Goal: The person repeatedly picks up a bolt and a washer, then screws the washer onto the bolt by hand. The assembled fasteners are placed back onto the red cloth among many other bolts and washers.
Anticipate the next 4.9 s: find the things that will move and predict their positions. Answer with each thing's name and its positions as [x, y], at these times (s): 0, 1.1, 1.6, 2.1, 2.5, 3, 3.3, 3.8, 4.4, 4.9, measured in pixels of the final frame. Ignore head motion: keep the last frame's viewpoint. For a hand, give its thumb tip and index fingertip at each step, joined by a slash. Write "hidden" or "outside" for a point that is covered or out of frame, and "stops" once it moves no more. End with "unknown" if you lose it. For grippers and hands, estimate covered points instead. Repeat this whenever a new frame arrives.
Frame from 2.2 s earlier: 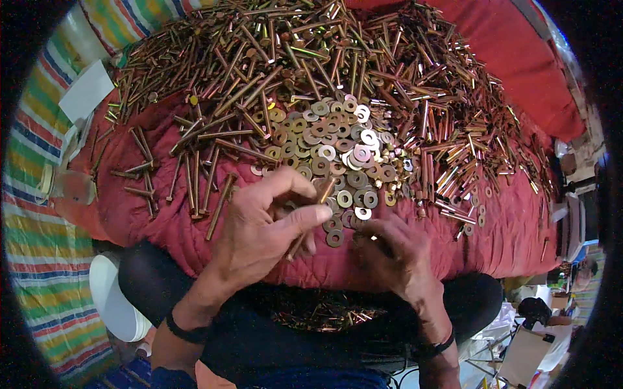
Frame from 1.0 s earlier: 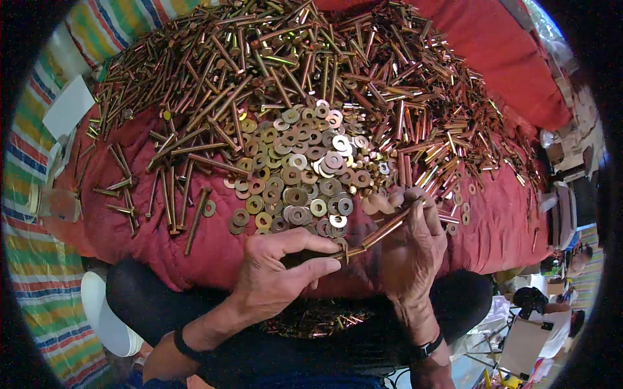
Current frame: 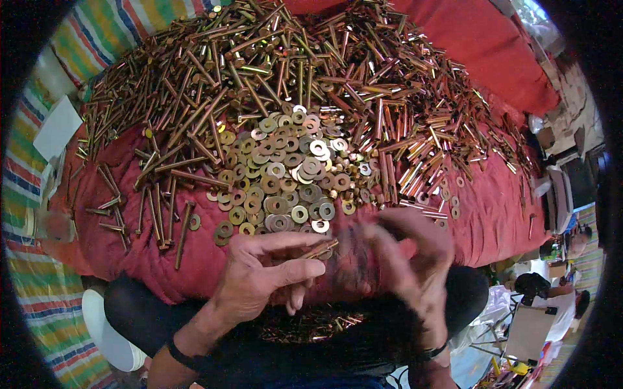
long brass hex bolt: [307, 256] [318, 272] [324, 276] [320, 270] [322, 273] hidden hidden hidden hidden hidden
copper-colored metal sleeve: [319, 250] [326, 270] [333, 275] [327, 269] [328, 271] hidden hidden hidden hidden hidden
long brass hex bolt: [200, 179] [200, 179] [200, 179] [200, 179] [200, 179] [200, 179] [204, 186] [234, 224] [273, 230] [302, 249]
flat brass washer: hidden [323, 252] [323, 252] [323, 252] [323, 252] [323, 252] [323, 252] [321, 252] [329, 244] [339, 238]
copper-colored metal sleeve: hidden hidden hidden hidden hidden hidden [386, 168] [356, 252] [367, 245] [370, 251]
left hand: [314, 264]/[322, 247] [310, 273]/[311, 276] [320, 285]/[320, 275] [312, 273]/[315, 272] [315, 274]/[318, 274] [201, 193]/[210, 170] [203, 183]/[207, 168] [244, 225]/[263, 217] [292, 227]/[281, 210] [312, 260]/[301, 250]
right hand: [369, 234]/[375, 215] [344, 277]/[341, 252] [342, 272]/[354, 270] [337, 279]/[340, 249] [332, 277]/[339, 262] [396, 179]/[406, 162] [391, 178]/[395, 156] [336, 253]/[336, 237] [334, 248]/[342, 247] [340, 249]/[350, 236]

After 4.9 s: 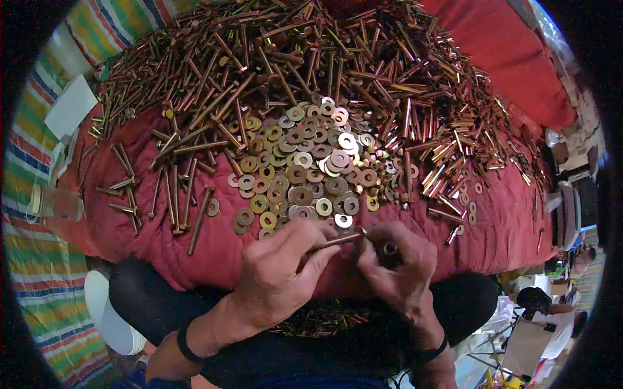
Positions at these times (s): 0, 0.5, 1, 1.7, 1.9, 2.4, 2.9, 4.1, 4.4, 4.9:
long brass hex bolt: [331, 242] [325, 245] [328, 257] [345, 262] [349, 263] [332, 248] [332, 245] [337, 262] [335, 263] [340, 268]
flat brass washer: [364, 233] [361, 242] [360, 257] hidden hidden hidden hidden hidden hidden hidden
copper-colored metal sleeve: [390, 250] [382, 247] [390, 256] [365, 260] [358, 260] [343, 243] [341, 242] [348, 260] [347, 263] [348, 268]
small brass cone nut: hidden hidden hidden hidden hidden [372, 186] [375, 227] [364, 257] [363, 261] [363, 267]
left hand: [333, 254]/[324, 244] [322, 245]/[311, 241] [319, 257]/[309, 253] [339, 246]/[357, 276] [344, 261]/[354, 256] [333, 253]/[340, 238] [328, 245]/[332, 248] [338, 269]/[336, 259] [337, 272]/[336, 263] [336, 274]/[336, 268]
right hand: [360, 245]/[372, 233] [384, 254]/[374, 226] [375, 264]/[383, 242] [353, 291]/[349, 264] [387, 208]/[392, 195] [378, 214]/[380, 195] [377, 242]/[375, 220] [371, 265]/[375, 252] [356, 275]/[364, 249] [354, 282]/[361, 257]

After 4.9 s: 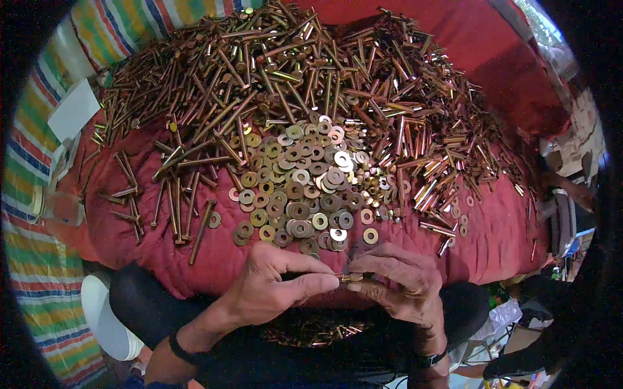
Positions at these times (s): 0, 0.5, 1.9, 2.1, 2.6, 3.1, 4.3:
long brass hex bolt: [335, 278] [324, 325] hidden hidden hidden hidden hidden
long brass hex bolt: hidden hidden hidden [187, 165] [271, 201] [316, 231] [327, 251]
flat brass washer: [370, 235] [370, 235] hidden hidden hidden [353, 242] [364, 233]
copper-colored metal sleeve: hidden hidden [375, 235] [376, 236] [378, 239] [356, 245] [390, 246]
left hand: [331, 284]/[331, 278] [319, 288]/[320, 282] [197, 164]/[198, 156] [194, 166]/[192, 163] [264, 190]/[280, 169] [319, 231]/[301, 207] [320, 261]/[322, 247]
right hand: [348, 292]/[354, 268] [403, 224]/[405, 221] [361, 241]/[371, 231] [347, 250]/[358, 232] [365, 243]/[374, 228] [344, 241]/[344, 229] [370, 237]/[371, 236]

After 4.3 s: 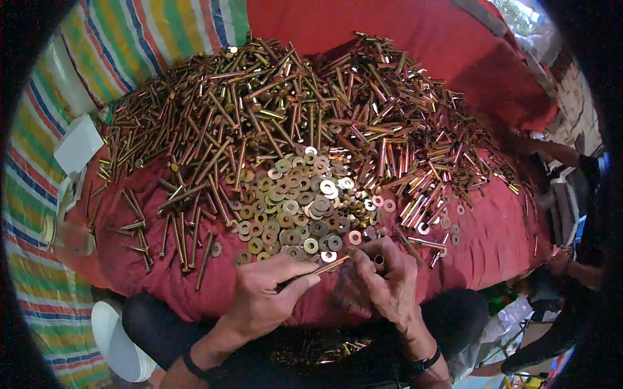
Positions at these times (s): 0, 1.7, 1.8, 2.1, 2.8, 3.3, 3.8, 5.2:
long brass hex bolt: [319, 271] [326, 292] [326, 292] [327, 284] [330, 293] [327, 283] [329, 288] hidden
copper-colored metal sleeve: [379, 263] [336, 291] [336, 291] [335, 282] [337, 292] [334, 282] [337, 286] hidden
small brass cone nut: hidden hidden hidden [377, 232] [348, 289] [344, 279] [347, 284] hidden
left hand: [314, 281]/[314, 269] [322, 293]/[327, 286] [323, 291]/[327, 285] [321, 289]/[321, 285] [322, 295]/[317, 298] [322, 286]/[321, 284] [323, 289]/[321, 290] [250, 221]/[250, 210]
right hand: [358, 256]/[361, 255] [387, 238]/[386, 226] [387, 239]/[386, 228] [382, 239]/[381, 222] [346, 300]/[346, 280] [350, 289]/[356, 271] [343, 300]/[349, 276] [361, 249]/[365, 236]

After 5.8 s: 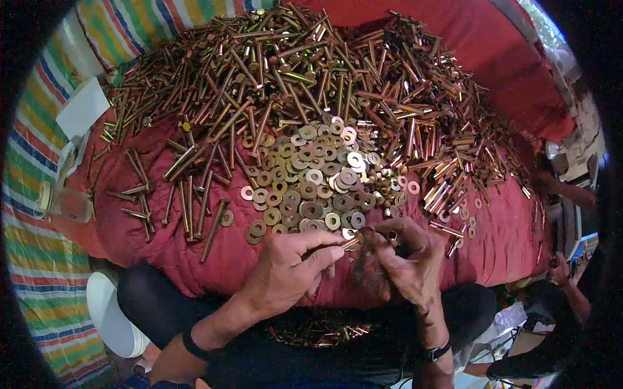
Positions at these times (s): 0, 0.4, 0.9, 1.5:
long brass hex bolt: [336, 250] [329, 229] [342, 251] [339, 251]
flat brass washer: [365, 234] [360, 244] [373, 236] [366, 250]
copper-colored metal sleeve: [392, 237] [385, 245] [400, 241] [410, 242]
left hand: [337, 254]/[339, 246] [336, 240]/[326, 220] [347, 256]/[351, 244] [340, 255]/[342, 246]
right hand: [377, 241]/[379, 233] [368, 250]/[369, 246] [371, 246]/[375, 241] [444, 215]/[420, 208]

